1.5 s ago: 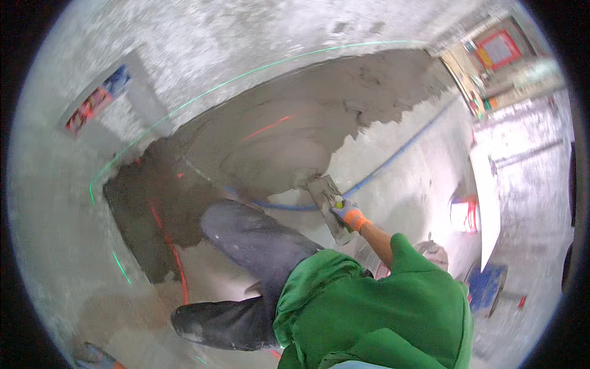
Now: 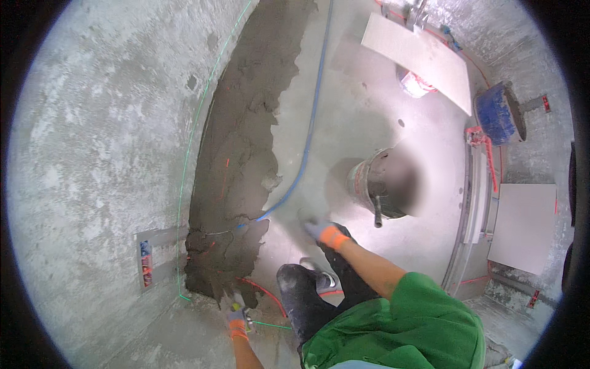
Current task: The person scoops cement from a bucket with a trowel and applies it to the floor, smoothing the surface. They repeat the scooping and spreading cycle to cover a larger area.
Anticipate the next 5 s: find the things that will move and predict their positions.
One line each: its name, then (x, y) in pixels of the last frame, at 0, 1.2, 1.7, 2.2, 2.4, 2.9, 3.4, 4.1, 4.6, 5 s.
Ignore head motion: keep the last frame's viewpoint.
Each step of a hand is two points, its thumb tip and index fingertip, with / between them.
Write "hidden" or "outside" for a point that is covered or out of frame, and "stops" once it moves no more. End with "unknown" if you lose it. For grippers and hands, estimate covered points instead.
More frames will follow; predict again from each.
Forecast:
flat rectangular trowel with yellow-green handle: (230, 300) (267, 320) (271, 323) (258, 326) (255, 321) (251, 320) (248, 308) (284, 316) (375, 244) (418, 168)
left hand: (242, 308)/(242, 306) (284, 331)/(275, 328) (286, 334)/(276, 331) (274, 335)/(270, 331) (270, 328)/(271, 331) (266, 331)/(263, 334) (257, 307)/(259, 309) (286, 307)/(291, 314) (379, 253)/(370, 259) (421, 179)/(414, 180)
right hand: (306, 225)/(309, 221) (446, 278)/(442, 281) (443, 279)/(443, 284) (433, 291)/(432, 296) (432, 296)/(429, 298) (431, 299)/(427, 301) (427, 301)/(421, 303) (440, 293)/(434, 297) (479, 272)/(476, 274) (483, 258)/(480, 262)

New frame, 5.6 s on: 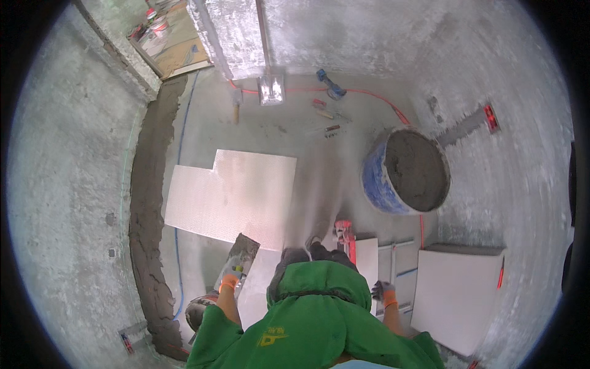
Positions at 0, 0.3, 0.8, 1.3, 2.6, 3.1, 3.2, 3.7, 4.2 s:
flat rectangular trowel with yellow-green handle: (237, 264) (255, 253) (260, 155) (265, 138) (222, 113) (223, 82) (237, 74) (330, 101) (398, 131)
wooden-handled scooping trowel: (237, 104) (237, 104) (237, 104) (237, 104) (245, 73) (280, 76) (284, 80) (343, 140) (394, 186)
left hand: (239, 273)/(234, 264) (257, 262)/(254, 262) (270, 164)/(262, 167) (279, 130)/(273, 142) (231, 106)/(231, 110) (219, 85)/(223, 87) (228, 77)/(233, 81) (322, 94)/(319, 96) (394, 126)/(390, 124)
right hand: (379, 280)/(376, 284) (409, 201)/(404, 205) (385, 149)/(387, 154) (274, 84)/(274, 83) (250, 81)/(252, 82) (298, 88)/(297, 86) (306, 91)/(306, 89) (359, 156)/(360, 155) (389, 205)/(391, 207)

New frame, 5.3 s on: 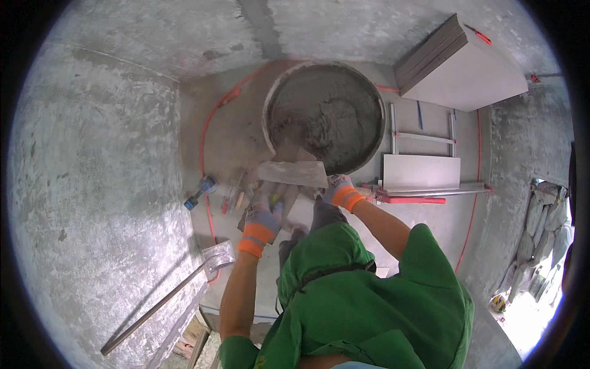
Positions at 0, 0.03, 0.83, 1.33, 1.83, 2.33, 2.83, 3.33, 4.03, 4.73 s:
flat rectangular trowel with yellow-green handle: (275, 189) (273, 198) (256, 166) (257, 162) (275, 169) (268, 157) (245, 142) (222, 141) (229, 136) (266, 166)
wooden-handled scooping trowel: (301, 174) (304, 171) (340, 139) (337, 139) (290, 142) (353, 133) (312, 170) (293, 209) (285, 200) (332, 118)
left hand: (280, 205)/(268, 197) (280, 205)/(269, 197) (259, 200)/(251, 184) (261, 197)/(255, 178) (282, 193)/(280, 182) (267, 189)/(255, 171) (233, 157)/(236, 152) (218, 160)/(224, 150) (221, 164)/(231, 153) (249, 185)/(261, 179)
right hand: (318, 188)/(326, 181) (320, 186)/(328, 179) (368, 165)/(372, 153) (365, 166)/(372, 158) (337, 176)/(340, 153) (355, 170)/(367, 161) (319, 207)/(323, 196) (312, 230)/(307, 212) (308, 218)/(304, 207) (331, 139)/(341, 135)

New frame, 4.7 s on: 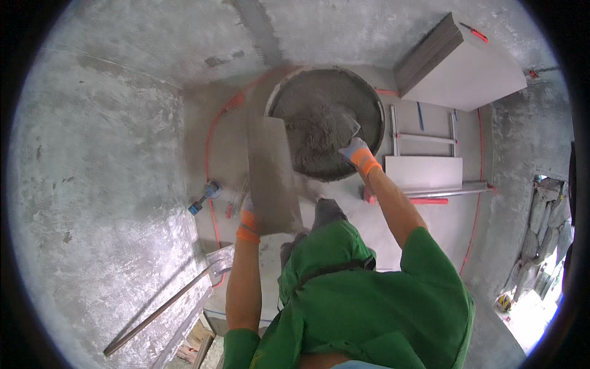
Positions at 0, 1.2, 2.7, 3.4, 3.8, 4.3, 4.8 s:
flat rectangular trowel with yellow-green handle: (274, 175) (275, 176) (313, 172) (313, 148) (301, 146) (293, 144) (282, 150)
wooden-handled scooping trowel: (338, 126) (338, 98) (359, 166) (375, 146) (332, 143) (304, 159) (357, 111)
left hand: (258, 194)/(269, 188) (263, 194)/(265, 185) (302, 180)/(289, 164) (302, 168)/(290, 152) (296, 172)/(286, 155) (290, 174)/(277, 157) (283, 184)/(271, 164)
right hand: (338, 148)/(348, 143) (337, 128)/(350, 123) (377, 169)/(371, 189) (401, 170)/(385, 190) (344, 186)/(353, 170) (322, 200)/(333, 182) (357, 132)/(357, 131)

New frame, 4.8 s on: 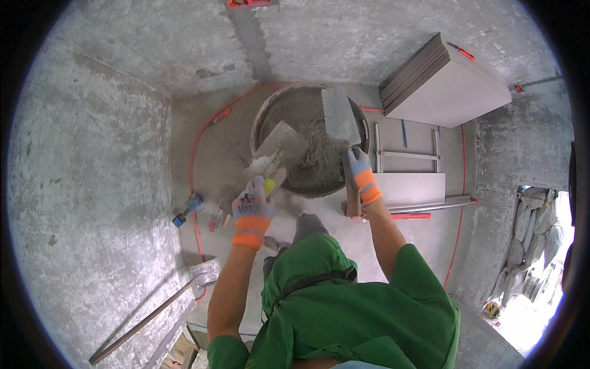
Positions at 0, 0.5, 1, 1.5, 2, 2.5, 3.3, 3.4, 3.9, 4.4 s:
flat rectangular trowel with yellow-green handle: (269, 166) (266, 161) (243, 129) (269, 150) (281, 185) (306, 205) (261, 163) (255, 161) (290, 197) (247, 167)
wooden-handled scooping trowel: (343, 129) (338, 157) (278, 211) (293, 180) (340, 135) (332, 120) (309, 182) (318, 158) (325, 103) (309, 194)
left hand: (270, 200)/(258, 180) (250, 161)/(251, 160) (244, 156)/(245, 147) (247, 181)/(253, 171) (261, 208)/(249, 191) (277, 231)/(265, 209) (241, 188)/(234, 177) (227, 187)/(222, 175) (254, 230)/(234, 202) (228, 208)/(204, 190)
right hand: (343, 150)/(342, 149) (339, 204)/(333, 205) (292, 247)/(295, 232) (311, 204)/(316, 190) (352, 155)/(343, 157) (323, 180)/(321, 163) (326, 182)/(320, 184) (333, 179)/(323, 185) (329, 173)/(321, 163) (322, 185)/(321, 183)

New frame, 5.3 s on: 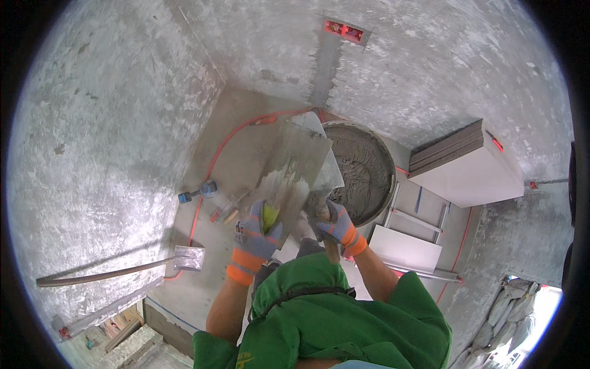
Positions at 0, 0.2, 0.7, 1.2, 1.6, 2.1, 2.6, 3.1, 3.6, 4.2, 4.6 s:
flat rectangular trowel with yellow-green handle: (287, 181) (293, 177) (277, 178) (230, 243) (228, 309) (226, 299) (233, 312) (248, 314) (244, 316) (302, 302) (279, 274)
wooden-handled scooping trowel: (327, 173) (338, 176) (322, 182) (351, 205) (372, 256) (311, 221) (356, 205) (351, 226) (266, 251) (176, 269) (223, 331)
left hand: (279, 224)/(265, 202) (281, 226)/(269, 200) (275, 215)/(262, 191) (233, 255)/(221, 243) (227, 307)/(224, 309) (222, 302)/(220, 304) (231, 313)/(230, 313) (246, 315)/(245, 317) (245, 319)/(246, 321) (298, 301)/(306, 297) (277, 273)/(284, 268)
right hand: (314, 223)/(313, 207) (319, 228)/(318, 209) (331, 228)/(339, 211) (349, 221)/(351, 223) (366, 261)/(369, 260) (321, 247)/(323, 232) (363, 221)/(361, 222) (351, 230)/(354, 237) (271, 205)/(279, 205) (176, 264)/(175, 258) (212, 322)/(208, 318)

